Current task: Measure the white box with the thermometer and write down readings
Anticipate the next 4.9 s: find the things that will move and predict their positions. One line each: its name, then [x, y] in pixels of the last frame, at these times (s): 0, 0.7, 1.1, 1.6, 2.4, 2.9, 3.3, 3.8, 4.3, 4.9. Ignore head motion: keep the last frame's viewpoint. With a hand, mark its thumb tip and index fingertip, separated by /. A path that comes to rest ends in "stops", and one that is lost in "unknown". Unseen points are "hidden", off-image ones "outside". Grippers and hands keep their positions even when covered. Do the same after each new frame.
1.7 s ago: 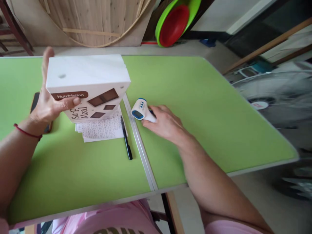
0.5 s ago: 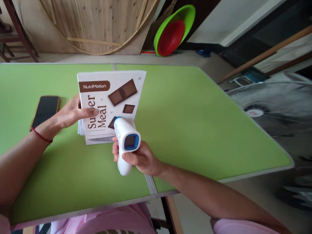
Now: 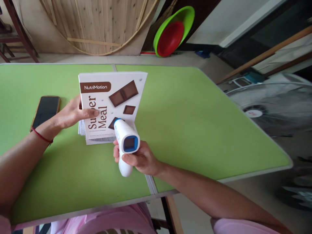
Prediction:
white NutriMotion Super Meal box: [111, 106] [110, 105] [107, 104] [95, 81] [97, 83] stops
white and blue infrared thermometer: [126, 143] [132, 139] [161, 123] [147, 115] [149, 118] stops
black pen: [130, 147] [130, 147] [130, 147] [130, 147] [130, 147] [148, 139] [159, 138] [158, 139] [154, 140] [154, 141]
left hand: [101, 114]/[103, 99] [102, 114]/[104, 101] [100, 113]/[104, 102] [93, 106]/[88, 85] unknown
right hand: [120, 158]/[120, 155] [125, 158]/[124, 147] [146, 133]/[148, 127] [140, 124]/[143, 119] [130, 132]/[129, 127] [145, 128]/[132, 122] [138, 134]/[139, 124] [129, 136]/[131, 136] [127, 136]/[130, 142] [127, 137]/[131, 143]

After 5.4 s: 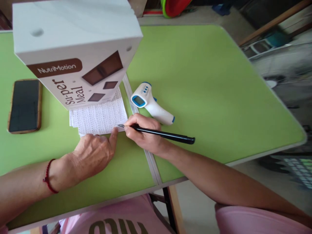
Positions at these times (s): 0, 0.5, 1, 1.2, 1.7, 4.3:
white NutriMotion Super Meal box: [81, 58] [81, 58] [81, 58] [81, 58] [81, 58] [99, 88]
white and blue infrared thermometer: [150, 103] [150, 103] [150, 103] [150, 103] [150, 103] [130, 135]
left hand: [100, 144]/[116, 130] [100, 145]/[115, 131] [99, 145]/[116, 131] [99, 145]/[115, 131] [99, 144]/[115, 131] [86, 97]/[83, 88]
right hand: [125, 125]/[129, 132] [125, 125]/[129, 131] [128, 124]/[132, 129] [127, 124]/[132, 129] [127, 124]/[131, 130] [125, 159]/[121, 149]

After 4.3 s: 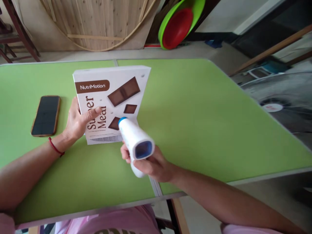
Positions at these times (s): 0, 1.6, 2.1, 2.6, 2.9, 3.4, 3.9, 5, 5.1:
white NutriMotion Super Meal box: [111, 103] [112, 104] [109, 104] [109, 100] [97, 90] [96, 87] [95, 81] stops
white and blue infrared thermometer: [136, 143] [126, 146] [159, 128] [161, 125] [149, 119] [146, 114] [151, 115] stops
black pen: hidden hidden [132, 146] [132, 146] [132, 146] [132, 146] [132, 146] [169, 135] [167, 137]
left hand: [100, 109]/[97, 102] [101, 109]/[97, 98] [99, 108]/[93, 95] [99, 108]/[92, 93] [93, 107]/[76, 80] [89, 105]/[78, 84] [122, 132]/[125, 124] [131, 177]/[122, 171] [130, 177]/[122, 171]
right hand: [131, 164]/[127, 155] [123, 167]/[120, 153] [143, 139]/[145, 133] [145, 134]/[148, 130] [142, 128]/[145, 125] [140, 123]/[146, 113] [142, 122]/[137, 119] [136, 135]/[139, 134] [134, 136]/[139, 137]

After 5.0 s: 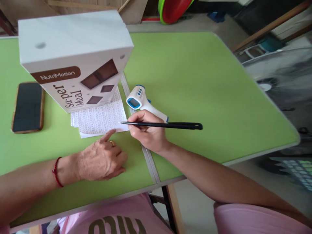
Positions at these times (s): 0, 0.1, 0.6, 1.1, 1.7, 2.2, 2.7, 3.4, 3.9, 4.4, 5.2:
black pen: [162, 125] [160, 127] [154, 133] [155, 133] [156, 133] [157, 133] [160, 132] [162, 131] [158, 132] [158, 132] [141, 131]
left hand: [123, 167]/[114, 163] [123, 167]/[114, 163] [124, 163]/[116, 164] [123, 162]/[116, 164] [122, 163]/[116, 164] [123, 164]/[115, 163] [122, 165]/[115, 163] [123, 164]/[115, 163] [122, 165]/[115, 163] [123, 164]/[115, 163] [121, 158]/[113, 159]
right hand: [128, 126]/[131, 125] [126, 126]/[131, 128] [122, 129]/[128, 134] [122, 129]/[129, 134] [123, 129]/[130, 134] [124, 127]/[131, 132] [126, 127]/[134, 132] [129, 126]/[135, 131] [126, 127]/[132, 132] [126, 127]/[132, 132] [131, 118]/[125, 110]

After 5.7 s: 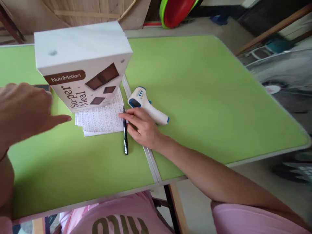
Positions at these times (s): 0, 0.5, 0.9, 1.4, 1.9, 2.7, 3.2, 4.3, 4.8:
white NutriMotion Super Meal box: [84, 72] [85, 72] [91, 75] [97, 91] [98, 93] [98, 95] [97, 95] [95, 95] [90, 94]
white and blue infrared thermometer: [145, 105] [145, 105] [145, 105] [145, 105] [169, 106] [118, 137] [118, 137] [133, 131] [153, 112]
black pen: [125, 131] [131, 138] stops
right hand: [127, 122]/[115, 115] [127, 122]/[115, 117] [125, 124]/[114, 120] [138, 115]/[135, 111] [140, 126]/[140, 111] [110, 155]/[116, 150] [109, 156]/[117, 150] [123, 148]/[127, 141] [139, 121]/[139, 117]

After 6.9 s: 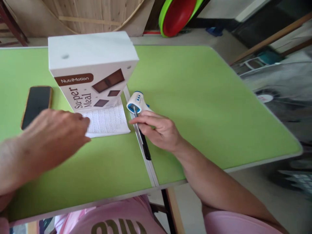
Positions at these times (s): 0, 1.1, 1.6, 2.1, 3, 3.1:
black pen: [142, 135] [154, 135] [149, 137] [150, 137] stops
right hand: [138, 124]/[128, 124] [123, 132]/[127, 136] stops

